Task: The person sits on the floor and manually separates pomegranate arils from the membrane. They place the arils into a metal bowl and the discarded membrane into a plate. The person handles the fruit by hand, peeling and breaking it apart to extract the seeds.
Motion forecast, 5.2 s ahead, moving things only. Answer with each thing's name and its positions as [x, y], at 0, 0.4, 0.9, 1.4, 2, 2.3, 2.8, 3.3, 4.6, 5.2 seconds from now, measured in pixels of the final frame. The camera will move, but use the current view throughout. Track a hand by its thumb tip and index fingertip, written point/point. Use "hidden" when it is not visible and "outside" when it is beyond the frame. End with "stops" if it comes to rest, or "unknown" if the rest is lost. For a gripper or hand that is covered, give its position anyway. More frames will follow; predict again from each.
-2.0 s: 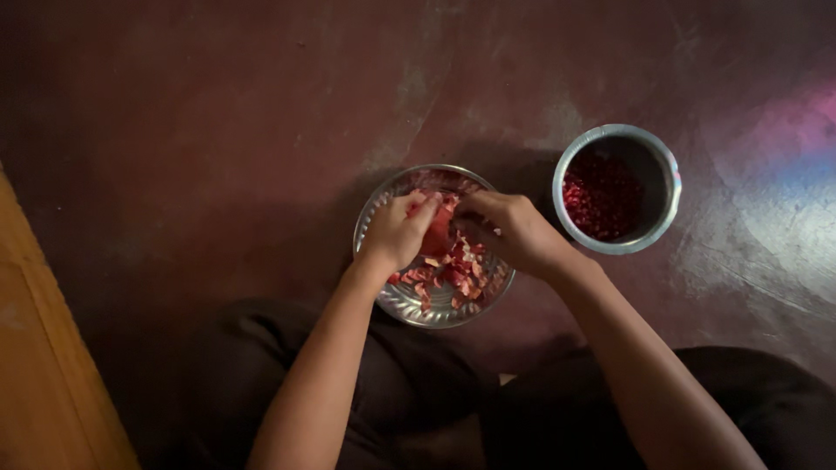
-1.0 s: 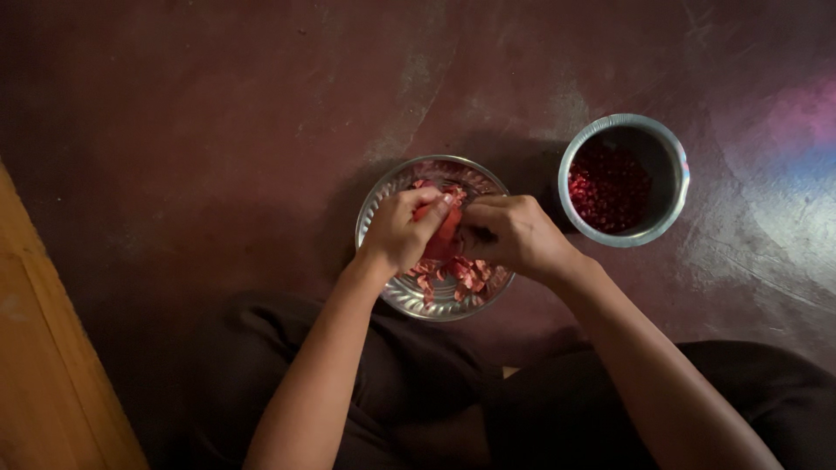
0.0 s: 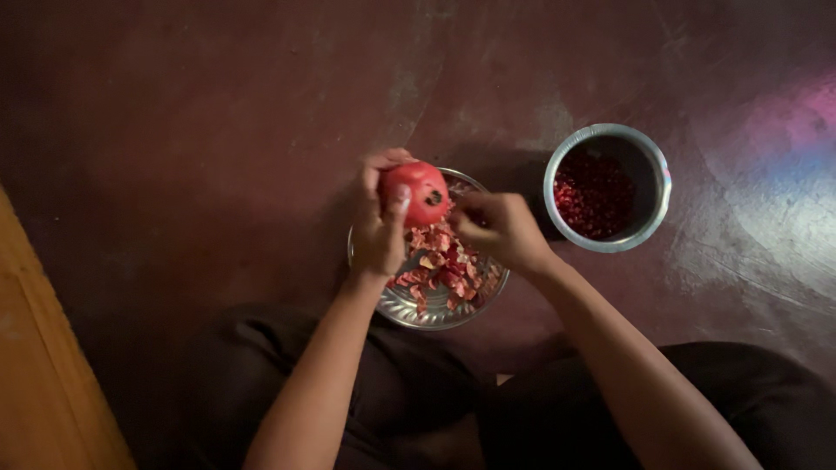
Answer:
whole red pomegranate: [414, 193] [416, 195] [436, 199] [446, 210] [443, 211] [436, 205] [436, 210] [435, 211] [433, 219] [436, 233]
left hand: [402, 184]/[406, 156] [415, 192]/[414, 160] [468, 233]/[441, 174] [475, 251]/[461, 185] [467, 251]/[454, 182] [452, 233]/[447, 173] [444, 228]/[446, 178] [450, 239]/[447, 180] [466, 265]/[447, 196] [453, 266]/[462, 210]
right hand: [456, 221]/[453, 226] [464, 192]/[460, 194] [471, 193]/[462, 209] [473, 219]/[461, 211] [470, 225]/[462, 221] [475, 220]/[468, 226] [470, 216]/[465, 209] [469, 232]/[474, 213] [469, 208]/[461, 227] [468, 232]/[459, 238]

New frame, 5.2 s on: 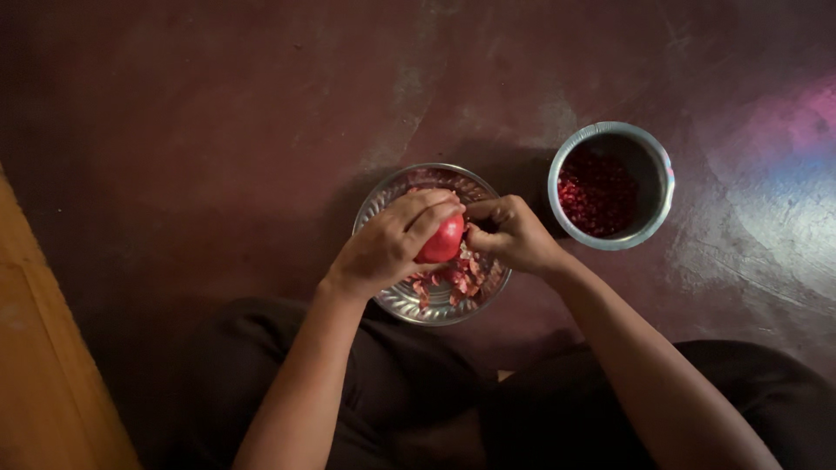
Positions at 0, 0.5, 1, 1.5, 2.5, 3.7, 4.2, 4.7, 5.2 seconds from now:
whole red pomegranate: [436, 232] [430, 224] [436, 218] [439, 220] [402, 226] [412, 230] [418, 233] [423, 241] [411, 236]
left hand: [453, 266]/[462, 210] [455, 241]/[452, 200] [450, 258]/[453, 187] [430, 216]/[457, 184] [411, 257]/[408, 191] [427, 269]/[425, 203] [433, 273]/[419, 210] [426, 280]/[416, 212] [410, 270]/[413, 202]
right hand: [467, 232]/[459, 238] [463, 204]/[474, 224] [464, 206]/[453, 206] [469, 204]/[461, 212] [460, 223]/[458, 211] [444, 237]/[440, 214] [445, 242]/[443, 218] [446, 257]/[448, 230] [446, 228]/[445, 209]

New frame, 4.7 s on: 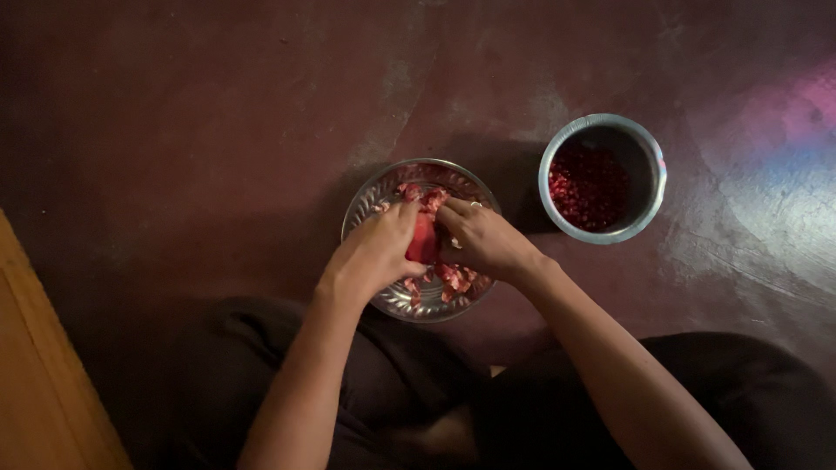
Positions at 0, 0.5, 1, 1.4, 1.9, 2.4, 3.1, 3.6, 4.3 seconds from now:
whole red pomegranate: [418, 236] [405, 231] [412, 233] [411, 220] [409, 216] [396, 201] [433, 198] [430, 206] [435, 207]
left hand: [421, 276]/[411, 208] [405, 266]/[407, 197] [419, 276]/[421, 198] [422, 256]/[415, 190] [421, 251]/[414, 186] [413, 238]/[394, 164] [412, 210]/[405, 179] [425, 218]/[418, 212] [424, 220]/[421, 208]
right hand: [441, 253]/[442, 226] [441, 224]/[439, 204] [439, 231]/[432, 212] [450, 203]/[451, 193] [452, 201]/[450, 197] [442, 204]/[442, 175] [426, 234]/[432, 165] [432, 234]/[430, 172] [434, 238]/[434, 177]

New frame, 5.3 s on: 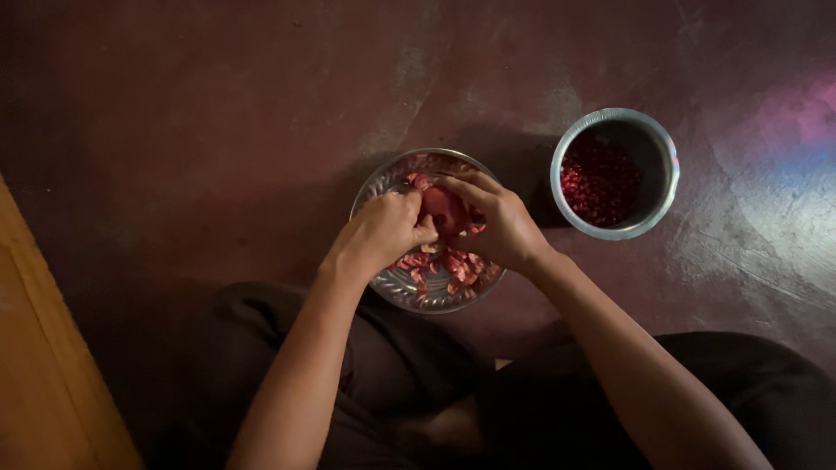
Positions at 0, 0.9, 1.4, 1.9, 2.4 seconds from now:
left hand: [432, 215]/[414, 214] [433, 229]/[415, 220] [433, 217]/[418, 206] [436, 213]/[423, 195] [436, 227]/[425, 206]

